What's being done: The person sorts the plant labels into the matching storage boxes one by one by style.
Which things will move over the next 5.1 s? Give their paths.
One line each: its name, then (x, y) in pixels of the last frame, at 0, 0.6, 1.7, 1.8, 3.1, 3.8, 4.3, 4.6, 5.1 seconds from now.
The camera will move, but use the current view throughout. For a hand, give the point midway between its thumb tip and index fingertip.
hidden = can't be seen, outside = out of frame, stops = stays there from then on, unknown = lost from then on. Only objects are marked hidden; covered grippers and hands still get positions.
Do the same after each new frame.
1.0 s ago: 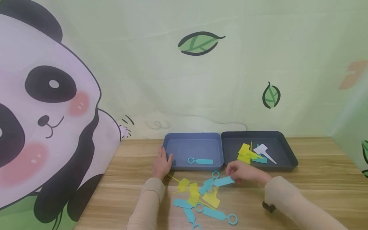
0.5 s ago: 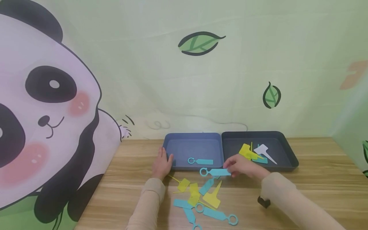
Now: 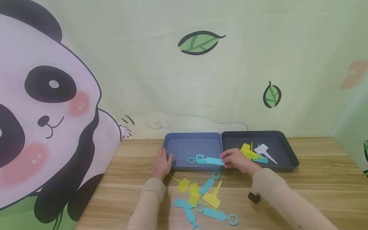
teal ring-top plant label: (211, 160) (206, 154) (199, 155) stops
right hand: (216, 156) (210, 152) (204, 151) (204, 152) (207, 148) (205, 167) (209, 181) (210, 187) (209, 191)

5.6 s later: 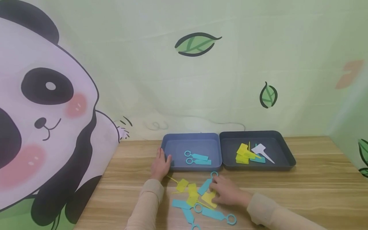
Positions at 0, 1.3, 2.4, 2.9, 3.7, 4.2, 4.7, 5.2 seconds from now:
yellow T-shaped plant label: (211, 198) (220, 192) (221, 189) (221, 181) (220, 187) (223, 169) (235, 147) (238, 141)
right hand: (207, 190) (221, 180) (224, 180) (224, 179) (226, 181) (226, 167) (235, 150) (238, 145)

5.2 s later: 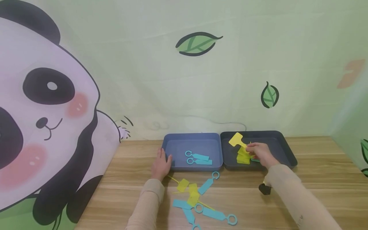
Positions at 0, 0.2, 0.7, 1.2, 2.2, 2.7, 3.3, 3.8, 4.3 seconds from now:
yellow T-shaped plant label: (239, 141) (239, 145) (237, 151) stops
right hand: (239, 145) (240, 146) (240, 149) (243, 149) (236, 149) (224, 159) (214, 182) (210, 201) (211, 207)

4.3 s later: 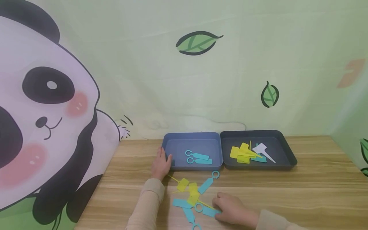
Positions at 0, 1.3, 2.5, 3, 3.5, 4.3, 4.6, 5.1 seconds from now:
teal ring-top plant label: (217, 214) (221, 201) (222, 202) (219, 191) (213, 172) (211, 151) (211, 148) (209, 149)
right hand: (211, 206) (217, 193) (217, 194) (214, 183) (210, 168) (208, 149) (208, 146) (206, 146)

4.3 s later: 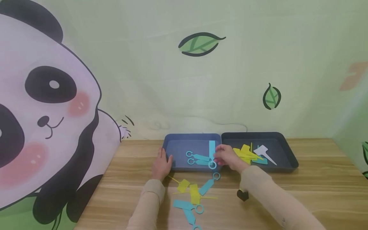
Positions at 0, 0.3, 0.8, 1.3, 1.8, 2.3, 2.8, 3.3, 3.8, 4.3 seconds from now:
right hand: (209, 150) (209, 147) (207, 147) (207, 149) (205, 150) (206, 167) (205, 175) stops

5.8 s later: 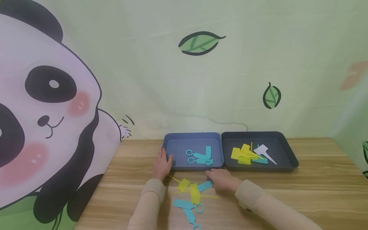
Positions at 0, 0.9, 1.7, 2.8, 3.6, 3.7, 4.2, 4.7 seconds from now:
teal ring-top plant label: (209, 184) (211, 184) (208, 177) (204, 151) (205, 144) (205, 144) (202, 152) (197, 156)
right hand: (208, 177) (211, 177) (207, 172) (203, 151) (203, 144) (202, 145) (201, 148) (201, 150)

